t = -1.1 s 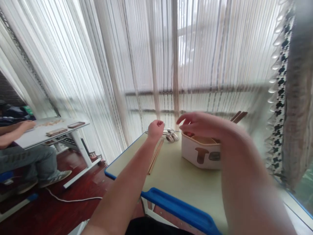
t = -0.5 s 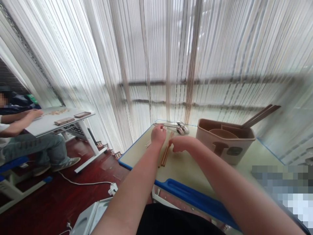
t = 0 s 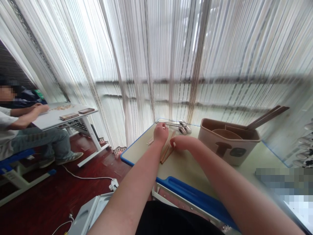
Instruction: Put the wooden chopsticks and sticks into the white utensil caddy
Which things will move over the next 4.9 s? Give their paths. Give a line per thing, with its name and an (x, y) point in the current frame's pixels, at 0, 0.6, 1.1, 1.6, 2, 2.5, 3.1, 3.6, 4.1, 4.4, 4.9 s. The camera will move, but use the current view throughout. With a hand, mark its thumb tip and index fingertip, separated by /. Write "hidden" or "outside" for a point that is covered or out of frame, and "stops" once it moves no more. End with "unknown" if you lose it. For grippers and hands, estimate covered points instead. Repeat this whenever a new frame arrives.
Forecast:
brown wooden chopstick: (168, 154) (167, 149) (178, 110) (200, 84) outside (310, 83) (298, 94) (283, 105) (277, 113) (276, 117) (272, 120)
left hand: (165, 127)/(166, 125) (155, 125)/(155, 124) (172, 128)/(174, 124) (193, 117)/(195, 116) (265, 112)/(267, 115) (256, 116)/(255, 116) (255, 120)/(255, 120) (253, 123)/(250, 121) (254, 123)/(252, 123) (250, 125)/(248, 124) (252, 125)/(253, 125)
right hand: (178, 148)/(173, 148) (175, 143)/(173, 142) (177, 113)/(177, 113) (204, 93)/(200, 90) outside outside/(296, 81) (297, 90)/(284, 92) (290, 93)/(279, 96) (290, 94)/(280, 97) (290, 101)/(283, 97) (285, 108)/(275, 106)

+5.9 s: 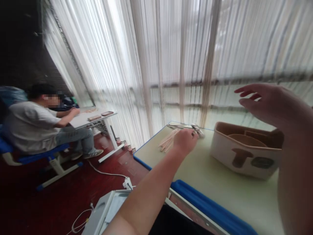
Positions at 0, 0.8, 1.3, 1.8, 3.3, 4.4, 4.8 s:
brown wooden chopstick: (196, 153) (176, 157) (187, 127) (180, 137) (267, 94) outside outside
left hand: (199, 134)/(197, 133) (165, 131)/(170, 134) (177, 137)/(175, 128) (181, 139)/(182, 141) (212, 119)/(213, 114) (291, 124)/(297, 123) (283, 128)/(284, 130)
right hand: (240, 102)/(235, 95) (182, 152)/(179, 151) (188, 132)/(187, 131) (187, 133)/(184, 132) (287, 79)/(265, 78) outside outside

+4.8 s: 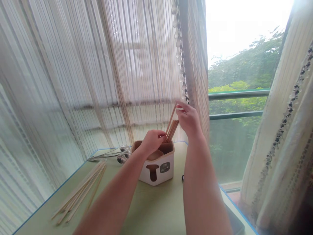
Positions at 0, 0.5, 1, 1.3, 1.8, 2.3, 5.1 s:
brown wooden chopstick: (171, 120) (169, 127) (169, 131) (169, 132) (167, 132) stops
brown wooden chopstick: (96, 189) (96, 189) (96, 189) (96, 189) (96, 189) (96, 189) (78, 181)
left hand: (166, 137)/(168, 138) (166, 133)/(167, 133) (167, 136)/(168, 137) (167, 139)/(167, 139) (165, 140)/(165, 139) (151, 135)/(154, 125) (92, 179)/(88, 169)
right hand: (179, 109)/(175, 101) (173, 114)/(171, 109) (171, 119)/(170, 117) (172, 121)/(170, 120) (169, 122)/(167, 119) (175, 103)/(174, 103) (58, 186)/(53, 187)

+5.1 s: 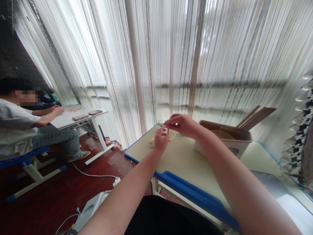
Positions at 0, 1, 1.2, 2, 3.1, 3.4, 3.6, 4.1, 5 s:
brown wooden chopstick: (167, 130) (289, 94) (300, 95) (266, 100) (249, 112) (248, 117) (250, 116) (247, 118) (248, 120)
left hand: (169, 134)/(166, 127) (244, 122)/(245, 122) (246, 121)/(247, 122) (242, 125)/(242, 127) (235, 126)/(235, 126) (237, 124)/(238, 124) (237, 126)/(237, 127) stops
right hand: (167, 126)/(163, 126) outside outside (288, 82)/(284, 77) (258, 103)/(254, 103) (256, 105)/(253, 102) (263, 102)/(258, 101) (260, 105)/(255, 105) (259, 105)/(254, 103)

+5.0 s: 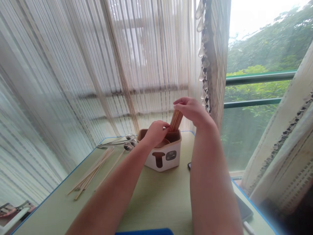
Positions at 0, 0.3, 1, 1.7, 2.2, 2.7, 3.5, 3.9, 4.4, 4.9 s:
pair of pale wooden chopsticks: (109, 172) (109, 172) (109, 172) (109, 172) (109, 172) (109, 178) (117, 176) (127, 180) (135, 144) (140, 139)
left hand: (169, 128)/(171, 128) (170, 128)/(171, 129) (171, 129)/(172, 130) (112, 141)/(112, 140) (107, 160)/(109, 158) unknown
right hand: (175, 106)/(173, 105) (173, 108)/(172, 106) (172, 104)/(172, 103) (137, 107)/(135, 105) (119, 176)/(113, 169) (115, 170)/(115, 169) (119, 163)/(122, 158) (122, 170)/(123, 160) (140, 139)/(142, 125) (142, 146)/(144, 139)

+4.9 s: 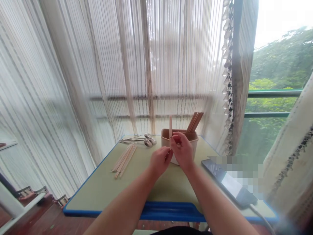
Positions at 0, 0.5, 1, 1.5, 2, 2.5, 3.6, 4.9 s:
pair of pale wooden chopsticks: (171, 134) (169, 135) (172, 134) (186, 132) (188, 132) (189, 129) (175, 132) (168, 137)
left hand: (172, 152)/(173, 155) (169, 151)/(171, 153) (171, 152)/(171, 153) (169, 156)/(172, 150) (170, 152)/(172, 150) (172, 152)/(174, 149) (166, 145)/(169, 139) (162, 144)/(164, 137)
right hand: (173, 139)/(174, 134) (171, 140)/(170, 136) (172, 140)/(173, 135) (186, 133)/(186, 129) (190, 132)/(189, 128) (191, 130)/(191, 125) (177, 139)/(177, 138) (174, 141)/(172, 141)

